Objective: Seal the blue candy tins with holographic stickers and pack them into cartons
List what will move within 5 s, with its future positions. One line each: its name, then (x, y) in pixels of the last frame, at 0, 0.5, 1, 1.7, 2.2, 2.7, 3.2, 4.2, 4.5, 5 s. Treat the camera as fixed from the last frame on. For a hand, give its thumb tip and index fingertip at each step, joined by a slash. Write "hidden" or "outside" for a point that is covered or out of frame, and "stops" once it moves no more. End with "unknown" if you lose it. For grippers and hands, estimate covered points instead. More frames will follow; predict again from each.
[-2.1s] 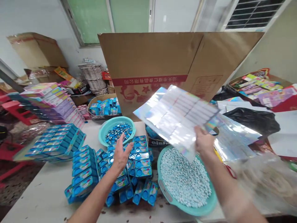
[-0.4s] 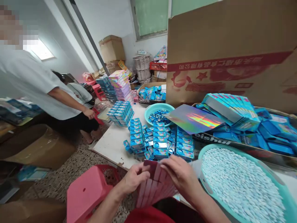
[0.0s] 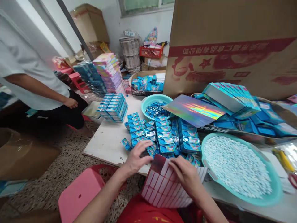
white-backed holographic sticker sheet: (167, 185) (178, 177) (185, 187) (186, 192) (187, 176) (190, 173) (188, 172) (189, 172) stops
left hand: (147, 152)/(148, 143) (159, 161)/(161, 165) (153, 184)/(160, 185) (164, 173)/(166, 176) (165, 163)/(165, 167) (167, 156)/(163, 145) (161, 161)/(160, 157) (163, 158)/(162, 155) (164, 160)/(166, 166) (163, 159)/(165, 164)
right hand: (173, 165)/(170, 165) (171, 164)/(171, 164) (213, 200)/(202, 195) (207, 182)/(208, 189) (196, 166)/(194, 161) (173, 165)/(171, 164) (174, 164)/(172, 164) (174, 164)/(172, 164) (172, 165)/(167, 160) (174, 171)/(166, 165)

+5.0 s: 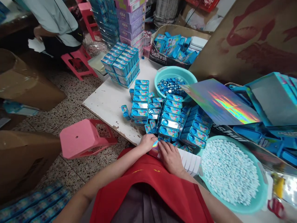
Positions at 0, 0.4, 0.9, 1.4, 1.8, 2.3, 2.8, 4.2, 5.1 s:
white-backed holographic sticker sheet: (179, 159) (176, 157) (173, 156) (177, 155) (177, 155) (174, 154) (181, 159) (170, 155) (176, 154)
small holographic sticker: hidden (158, 143) (163, 140) (166, 128) (168, 130) stops
small holographic sticker: hidden hidden hidden hidden hidden hidden hidden (160, 145) (167, 121)
left hand: (157, 138)/(157, 142) (157, 137)/(158, 141) (162, 141)/(162, 144) (160, 128)/(160, 128) (155, 129)/(156, 128) (155, 135)/(155, 135) (156, 141)/(156, 145) (157, 140)/(158, 138) (160, 120)/(163, 118)
right hand: (163, 151)/(157, 143) (162, 150)/(161, 153) (168, 140)/(168, 142) (171, 130)/(170, 133) (174, 131)/(176, 128) (169, 139)/(173, 128) (159, 147)/(158, 138) (165, 145)/(165, 148) (173, 122)/(175, 122)

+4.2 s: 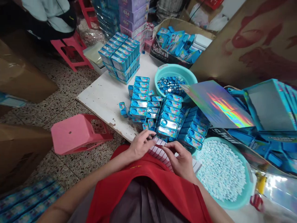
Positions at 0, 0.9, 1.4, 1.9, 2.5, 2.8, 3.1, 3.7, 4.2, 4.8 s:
white-backed holographic sticker sheet: (168, 156) (174, 155) (174, 155) (174, 156) (147, 182) (107, 169) (59, 182) (96, 187) (133, 162) (153, 162)
small holographic sticker: (159, 146) (166, 122) (166, 123) (169, 123) stops
left hand: (156, 140)/(157, 138) (160, 120)/(163, 118) (167, 132)/(161, 119) (156, 140)/(154, 138) (132, 165)/(133, 153) (67, 159)/(61, 149) outside (70, 165)/(67, 150) (111, 144)/(110, 142) (168, 159)/(168, 157)
right hand: (165, 147)/(164, 150) (172, 123)/(174, 123) (173, 121)/(175, 120) (199, 161)/(207, 158) (176, 191)/(179, 181) unknown

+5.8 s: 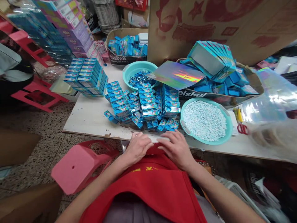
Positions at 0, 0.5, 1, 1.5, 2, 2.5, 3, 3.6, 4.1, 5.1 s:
white-backed holographic sticker sheet: (153, 147) (155, 147) (155, 141) (152, 134) (151, 133) (157, 133) (166, 133) (161, 132) (160, 131) (162, 127)
left hand: (153, 144)/(150, 148) (152, 141)/(148, 145) (151, 134)/(148, 137) (147, 127)/(149, 127) (141, 123)/(139, 131) (156, 125)/(156, 125) (155, 122)/(154, 126) (178, 122)/(177, 125) (178, 119)/(176, 124) (177, 115)/(178, 120)
right hand: (161, 144)/(160, 141) (160, 140)/(161, 142) (161, 132)/(162, 135) (155, 125)/(155, 129) (155, 123)/(156, 127) (157, 125)/(157, 127) (182, 121)/(181, 123) (184, 122)/(182, 122) (184, 123)/(180, 118) (185, 110)/(186, 114)

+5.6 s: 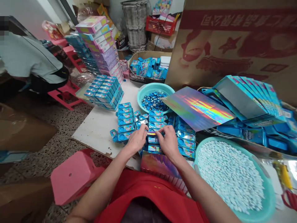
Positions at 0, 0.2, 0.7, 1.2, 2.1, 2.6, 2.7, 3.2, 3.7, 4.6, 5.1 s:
white-backed holographic sticker sheet: (162, 168) (162, 168) (162, 168) (168, 168) (164, 167) (169, 170) (164, 168) (164, 168) (164, 168) (167, 169) (169, 168)
small holographic sticker: hidden hidden hidden hidden hidden (180, 160) (166, 146) (152, 125) (154, 126) stops
left hand: (145, 131)/(147, 130) (146, 131)/(148, 128) (153, 136)/(152, 130) (183, 166)/(184, 165) (183, 160)/(180, 164) (180, 158)/(180, 164) (165, 144)/(167, 146) (147, 124)/(149, 122) unknown
right hand: (158, 130)/(159, 134) (158, 131)/(159, 132) (159, 129)/(162, 126) (197, 163)/(199, 156) (197, 180)/(191, 177) (189, 157)/(188, 160) (176, 144)/(175, 146) (157, 124)/(158, 124) (161, 123)/(163, 121) (187, 172)/(185, 162) (196, 181)/(193, 183)

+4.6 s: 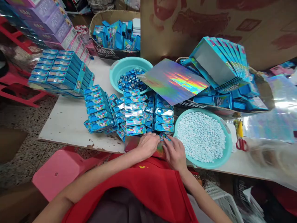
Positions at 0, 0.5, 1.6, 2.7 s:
white-backed holographic sticker sheet: (149, 147) (150, 147) (142, 147) (145, 149)
left hand: (159, 140)/(157, 144) (159, 137)/(159, 139) (124, 103)/(124, 99) (152, 143)/(155, 144)
right hand: (166, 146)/(164, 138) (172, 153)/(170, 155) (135, 100)/(138, 96) (164, 146)/(161, 140)

